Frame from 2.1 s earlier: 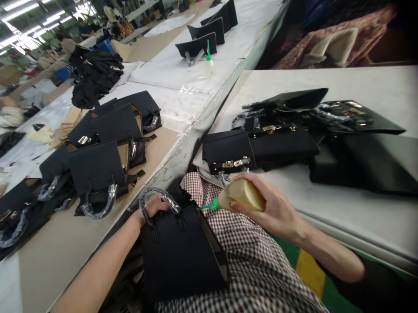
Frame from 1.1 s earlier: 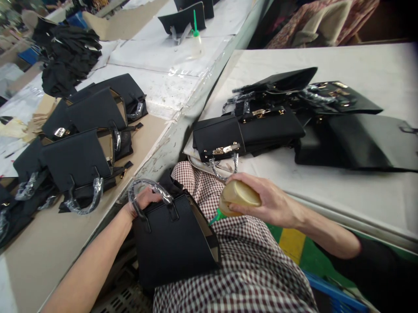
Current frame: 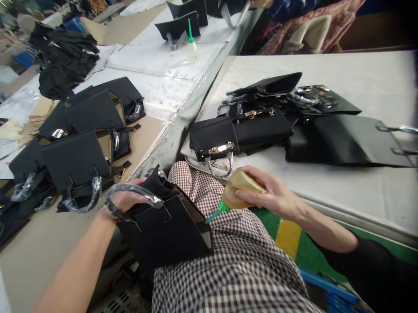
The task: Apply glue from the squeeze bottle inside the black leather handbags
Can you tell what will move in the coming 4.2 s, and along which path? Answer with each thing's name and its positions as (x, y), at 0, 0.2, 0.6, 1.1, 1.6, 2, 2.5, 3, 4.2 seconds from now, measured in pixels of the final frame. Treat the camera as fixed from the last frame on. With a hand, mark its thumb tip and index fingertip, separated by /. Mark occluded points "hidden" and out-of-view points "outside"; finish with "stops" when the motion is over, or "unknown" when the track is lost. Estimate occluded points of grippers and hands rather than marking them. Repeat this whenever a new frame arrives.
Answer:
yellowish glue squeeze bottle with green nozzle: (242, 190) (246, 182) (228, 187) (230, 193) (232, 200) (236, 200) (239, 213) (246, 224) (261, 192)
black leather handbag with wrapped handles: (167, 226) (163, 216) (168, 233) (174, 240) (175, 245) (178, 246) (174, 244) (174, 247) (171, 233)
left hand: (154, 198)/(156, 189) (149, 211)/(154, 200) (147, 246)/(158, 232) (153, 261)/(164, 246) (156, 279)/(173, 259) (160, 277)/(177, 259) (162, 274)/(173, 258) (150, 274)/(162, 251) (157, 255)/(164, 242)
right hand: (234, 192)/(234, 181) (240, 185)/(241, 172) (220, 193)/(224, 176) (223, 195)/(225, 182) (225, 201)/(230, 194) (230, 198)/(234, 198) (232, 210)/(233, 208) (239, 219)/(235, 215) (261, 183)/(250, 187)

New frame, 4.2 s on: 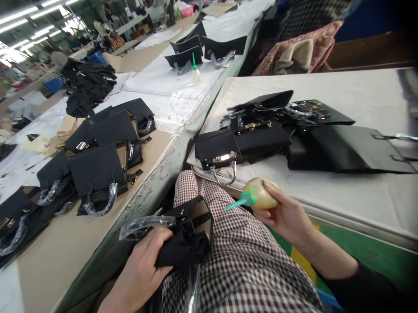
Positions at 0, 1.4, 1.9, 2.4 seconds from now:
yellowish glue squeeze bottle with green nozzle: (261, 194) (237, 199) (257, 192) (245, 234)
black leather handbag with wrapped handles: (182, 233) (187, 236) (171, 224) (159, 242)
left hand: (169, 253)/(175, 240) (170, 260)/(182, 246) (150, 234)/(154, 222) (131, 235)/(115, 213)
right hand: (260, 185)/(252, 191) (230, 201)/(233, 188) (259, 179)/(247, 190) (241, 213)/(223, 243)

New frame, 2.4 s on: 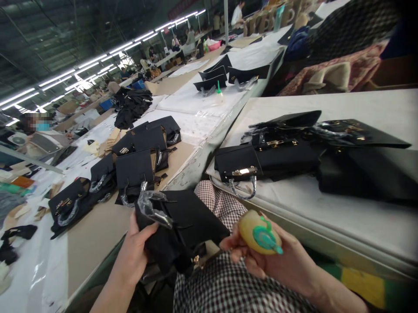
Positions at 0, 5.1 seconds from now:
yellowish glue squeeze bottle with green nozzle: (259, 233) (208, 192)
right hand: (257, 216)/(238, 238) (205, 199)/(209, 171)

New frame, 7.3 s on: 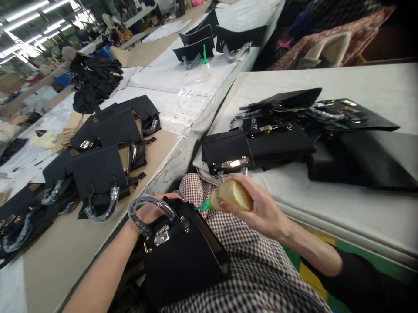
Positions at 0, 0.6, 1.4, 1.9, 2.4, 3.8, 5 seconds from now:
yellowish glue squeeze bottle with green nozzle: (230, 197) (237, 202) (252, 227) (257, 218) (256, 203) (242, 204) (261, 238)
black leather handbag with wrapped handles: (183, 252) (183, 256) (184, 257) (180, 251) (179, 242) (187, 251) (189, 249)
left hand: (176, 209)/(183, 204) (177, 211)/(185, 206) (180, 214)/(187, 208) (168, 218)/(170, 217) (172, 243)/(180, 251) (177, 276)/(198, 285) (177, 269)/(197, 281)
right hand: (222, 201)/(226, 183) (229, 209)/(232, 188) (243, 231)/(243, 215) (248, 215)/(249, 210) (247, 204)/(253, 191) (235, 206)/(238, 195) (254, 233)/(251, 230)

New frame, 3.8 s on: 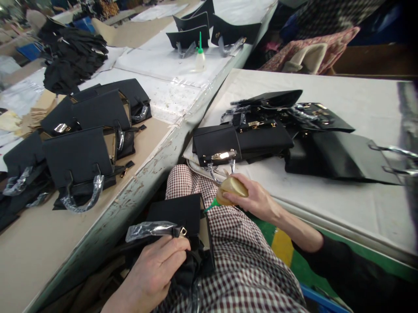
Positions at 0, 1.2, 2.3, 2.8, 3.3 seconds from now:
yellowish glue squeeze bottle with green nozzle: (231, 190) (247, 218) (249, 210) (255, 208) (245, 207)
black leather handbag with wrapped handles: (178, 235) (203, 235) (209, 235) (196, 238) (195, 246)
right hand: (224, 193)/(227, 183) (242, 214)/(238, 213) (240, 208)/(242, 203) (251, 202)/(244, 203) (244, 200)/(239, 202)

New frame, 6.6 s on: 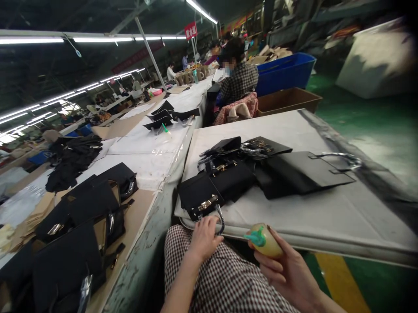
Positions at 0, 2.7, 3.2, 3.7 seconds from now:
yellowish glue squeeze bottle with green nozzle: (265, 241) hidden hidden (215, 225)
black leather handbag with wrapped handles: (199, 195) (197, 278) (185, 281) (197, 277)
left hand: (221, 237)/(220, 222) (198, 276)/(200, 264) outside/(180, 271) (174, 290)/(178, 286)

